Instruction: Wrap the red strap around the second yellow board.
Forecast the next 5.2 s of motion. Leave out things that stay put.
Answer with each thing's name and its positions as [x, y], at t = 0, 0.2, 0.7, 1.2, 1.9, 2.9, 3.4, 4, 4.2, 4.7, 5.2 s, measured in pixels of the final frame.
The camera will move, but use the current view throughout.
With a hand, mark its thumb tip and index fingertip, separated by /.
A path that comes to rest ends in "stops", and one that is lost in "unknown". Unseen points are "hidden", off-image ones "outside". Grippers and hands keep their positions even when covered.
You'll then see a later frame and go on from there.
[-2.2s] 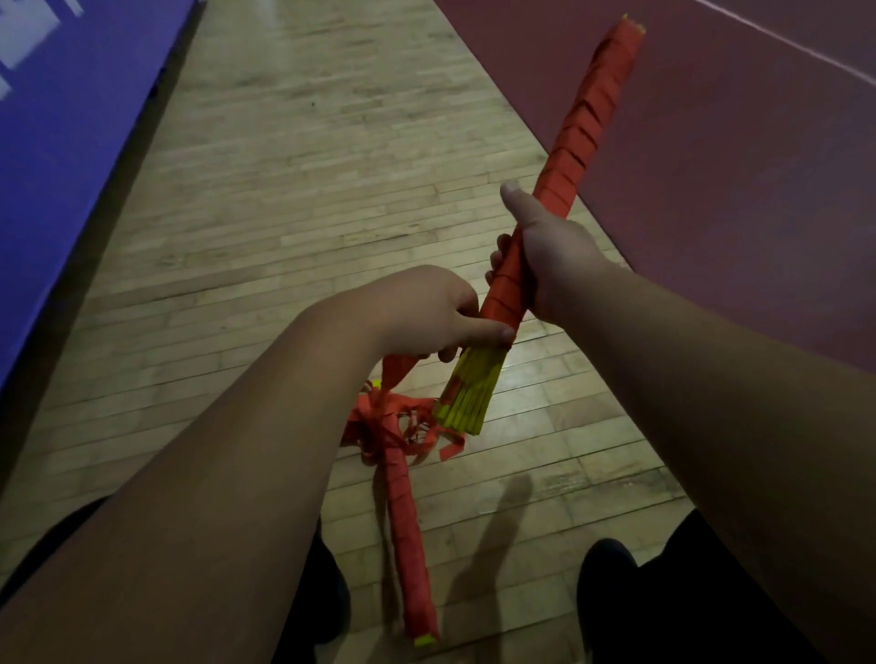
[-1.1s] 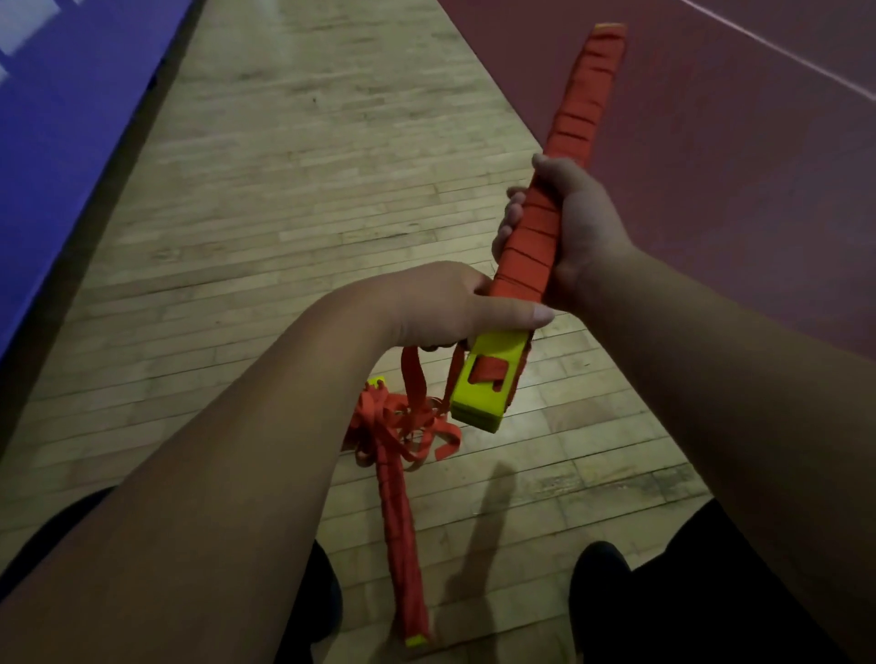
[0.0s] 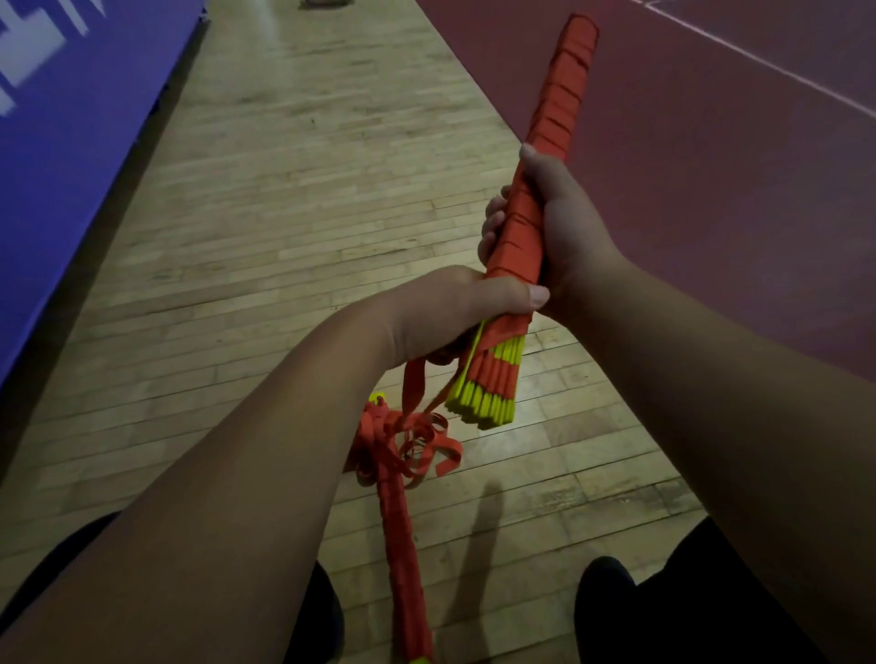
yellow slat bundle wrapped in red: [530, 216] [527, 222] [530, 229] [540, 212] [543, 221] [516, 219] [521, 239] [512, 238] [510, 235] [520, 222] [531, 209]
long red strap: [415, 427] [411, 429] [404, 436] [406, 431] [408, 441] [400, 437] stops
left hand: [545, 298]/[504, 336] [531, 308]/[488, 351] [511, 315]/[458, 346] [510, 322]/[494, 321] [513, 366]/[441, 358] [495, 309]/[464, 339] [500, 298]/[459, 352] [491, 360]/[434, 369] [496, 354]/[446, 365] [517, 322]/[492, 346] [502, 349]/[450, 366]
right hand: [511, 157]/[502, 196] [505, 184]/[506, 212] [512, 177]/[526, 226] [531, 168]/[518, 196] [489, 206]/[497, 236] [498, 194]/[494, 213] [493, 202]/[497, 225] [477, 223]/[485, 239] [481, 218]/[488, 237] [504, 175]/[495, 207] [497, 184]/[513, 216]

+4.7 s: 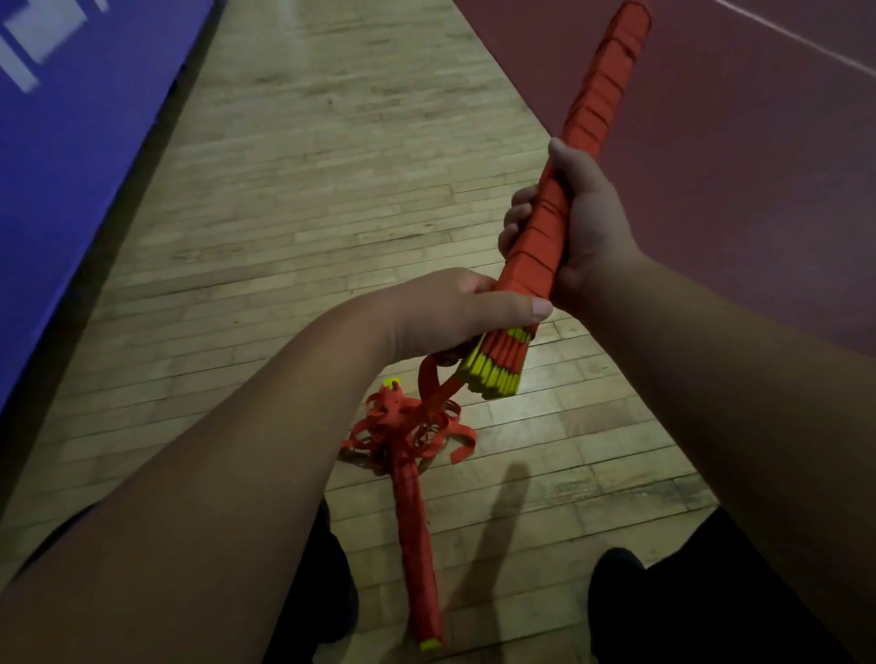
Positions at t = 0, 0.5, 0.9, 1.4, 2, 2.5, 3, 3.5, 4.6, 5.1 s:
yellow slat bundle wrapped in red: [554, 200] [565, 188] [565, 187] [556, 169] [565, 181] [583, 172] [586, 175] [571, 157] [611, 157] [621, 196]
long red strap: [426, 422] [421, 421] [424, 419] [425, 416] [430, 420] [424, 422] [432, 423] [446, 422] [433, 412] [425, 419]
left hand: [550, 305]/[519, 331] [529, 335]/[474, 351] [538, 354]/[479, 354] [533, 319]/[521, 316] [532, 323]/[481, 351] [532, 322]/[473, 338] [546, 335]/[492, 336] [549, 284]/[535, 312] [512, 240]/[489, 296] [512, 277]/[480, 326]
right hand: [538, 150]/[526, 185] [529, 161]/[543, 196] [537, 154]/[548, 199] [557, 116]/[527, 147] [528, 164]/[523, 194] [559, 148]/[561, 183] [552, 143]/[553, 185] [559, 121]/[544, 143] [569, 142]/[554, 165] [573, 196]/[580, 205]

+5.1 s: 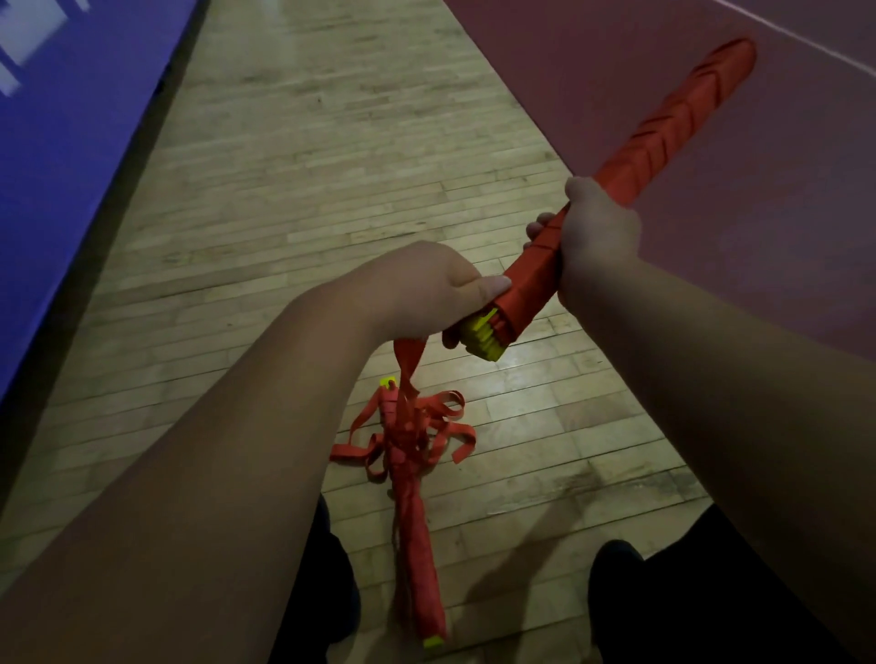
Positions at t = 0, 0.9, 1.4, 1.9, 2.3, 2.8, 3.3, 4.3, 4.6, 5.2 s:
yellow slat bundle wrapped in red: [612, 192] [595, 175] [569, 198] [532, 189] [519, 195] [504, 202] [510, 206] [512, 208] [533, 213] [494, 212]
long red strap: [422, 418] [443, 414] [434, 431] [433, 431] [438, 438] [435, 436] [429, 436] [428, 437] [442, 432] [428, 433]
left hand: [506, 274]/[475, 324] [515, 305]/[505, 313] [534, 364]/[478, 383] [504, 388]/[474, 391] [523, 408]/[498, 407] [480, 395]/[468, 388] [514, 367]/[475, 376] [535, 356]/[462, 374] [558, 375]/[514, 373] [528, 353]/[478, 371]
right hand: [565, 192]/[572, 201] [579, 132]/[526, 171] [514, 198]/[522, 232] [503, 189]/[497, 225] [490, 157]/[479, 203] [470, 239]/[487, 222] [471, 219]/[500, 224] [524, 177]/[509, 194] [533, 150]/[503, 187] [499, 163]/[480, 197]

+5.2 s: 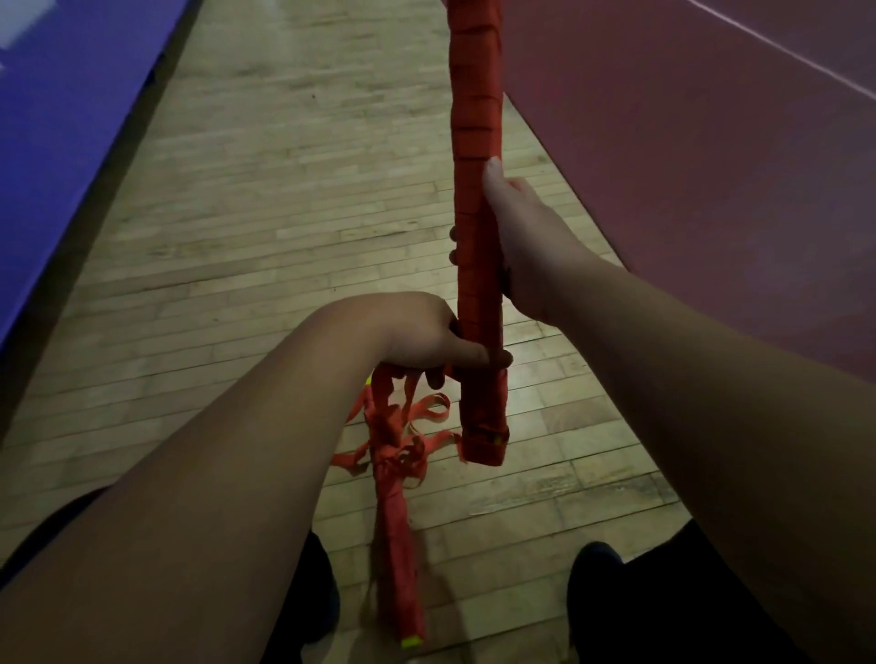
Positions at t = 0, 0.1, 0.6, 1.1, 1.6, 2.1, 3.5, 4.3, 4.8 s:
yellow slat bundle wrapped in red: [478, 212] [472, 209] [483, 220] [507, 227] [491, 226] [497, 227] [499, 262] [405, 138] [346, 117]
long red strap: [407, 433] [404, 435] [401, 437] [402, 437] [398, 438] [394, 416] [419, 407] [424, 341] [420, 359]
left hand: [508, 354]/[459, 371] [504, 354]/[460, 367] [516, 348]/[449, 377] [461, 381]/[460, 379] [465, 356]/[449, 373] [503, 344]/[453, 362] [543, 319]/[497, 350] [468, 170]/[459, 204] [414, 132]/[406, 173]
right hand: [483, 164]/[465, 197] [489, 169]/[467, 199] [495, 163]/[459, 207] [530, 154]/[474, 206] [502, 153]/[470, 204] [462, 207]/[468, 215] [462, 197]/[474, 221] [475, 296]/[453, 297] [421, 329]/[420, 344]

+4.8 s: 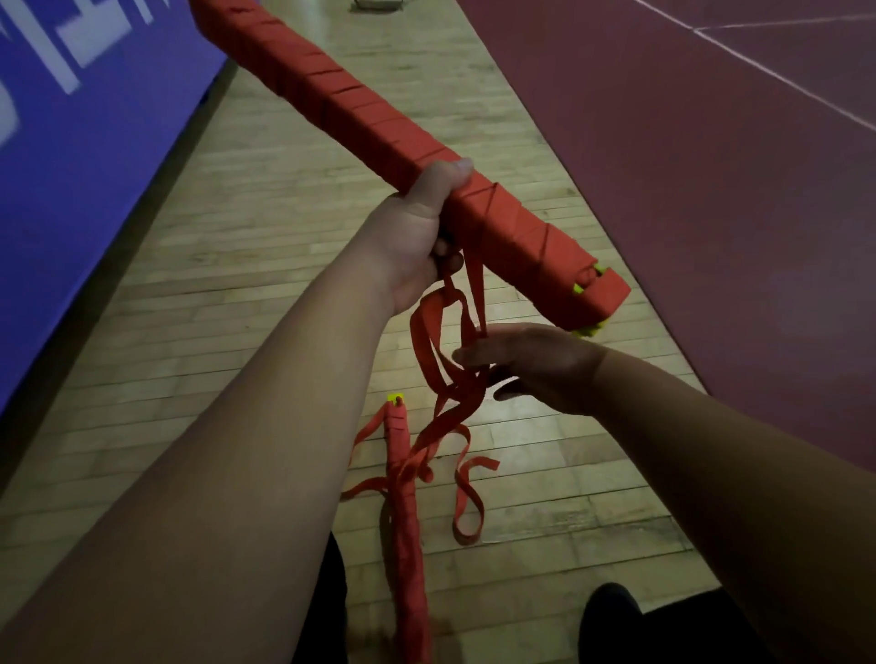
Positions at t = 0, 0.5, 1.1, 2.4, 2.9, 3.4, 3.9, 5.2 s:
yellow slat bundle wrapped in red: [411, 157] [403, 149] [408, 152] [441, 193] [411, 227] [449, 207] [431, 220] [466, 212]
long red strap: [458, 383] [516, 392] [468, 439] [463, 454] [449, 448] [456, 442] [440, 445] [468, 425]
left hand: [471, 174]/[461, 210] [457, 153]/[446, 191] [471, 170]/[461, 211] [477, 200]/[475, 245] [457, 205]/[435, 282] [484, 226]/[473, 259] [481, 213]/[454, 273] [501, 209]/[486, 244]
right hand: [460, 355]/[456, 368] [517, 423]/[531, 410] [538, 242]/[499, 284] [472, 294]/[453, 320] [464, 328]/[484, 296] [483, 301]/[467, 315] [471, 322]/[487, 292] [478, 293]/[473, 305]

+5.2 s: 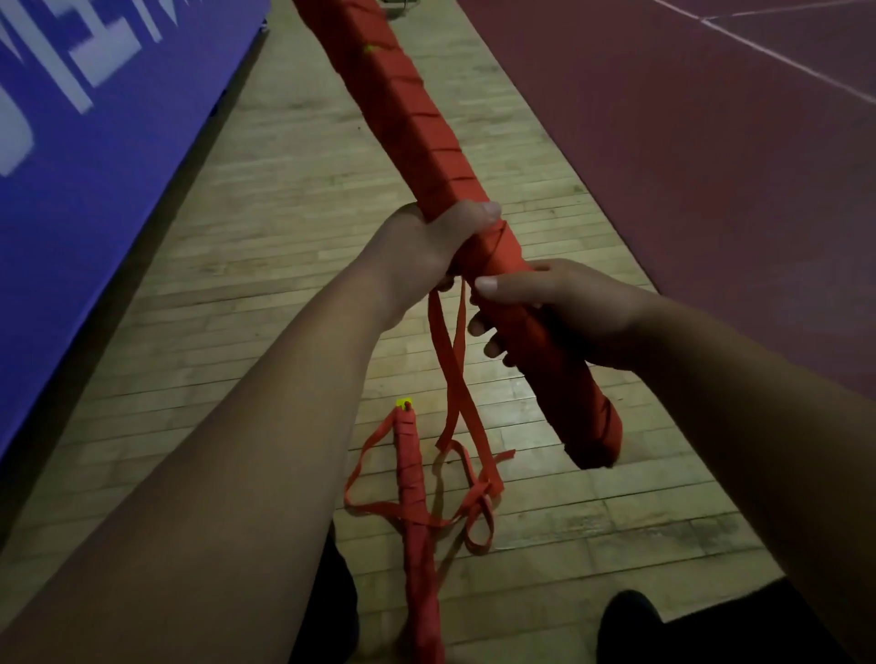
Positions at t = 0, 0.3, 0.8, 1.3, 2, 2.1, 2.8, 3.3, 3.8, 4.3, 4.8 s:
yellow slat bundle wrapped in red: [463, 214] [488, 221] [454, 242] [495, 239] [461, 239] [466, 239] [476, 267] [498, 254] [490, 281] [507, 276] [496, 305]
long red strap: [471, 431] [475, 424] [439, 428] [465, 426] [446, 431] [452, 432] [452, 430] [477, 412] [436, 409] [466, 406] [438, 413]
left hand: [498, 209]/[485, 245] [518, 199]/[496, 253] [480, 210]/[466, 269] [504, 173]/[492, 253] [494, 219]/[475, 259] [497, 222]/[483, 251] [483, 205]/[465, 275] [494, 181]/[480, 251] [475, 197]/[454, 268] [481, 170]/[488, 246] [499, 232]/[469, 282]
right hand: [476, 296]/[473, 308] [497, 306]/[480, 312] [471, 316]/[493, 293] [500, 260]/[471, 306] [461, 311]/[476, 299] [474, 298]/[465, 308] [464, 323]/[496, 302] [479, 288]/[469, 318] [459, 301]/[488, 318] [490, 300]/[463, 334] [461, 336]/[493, 335]

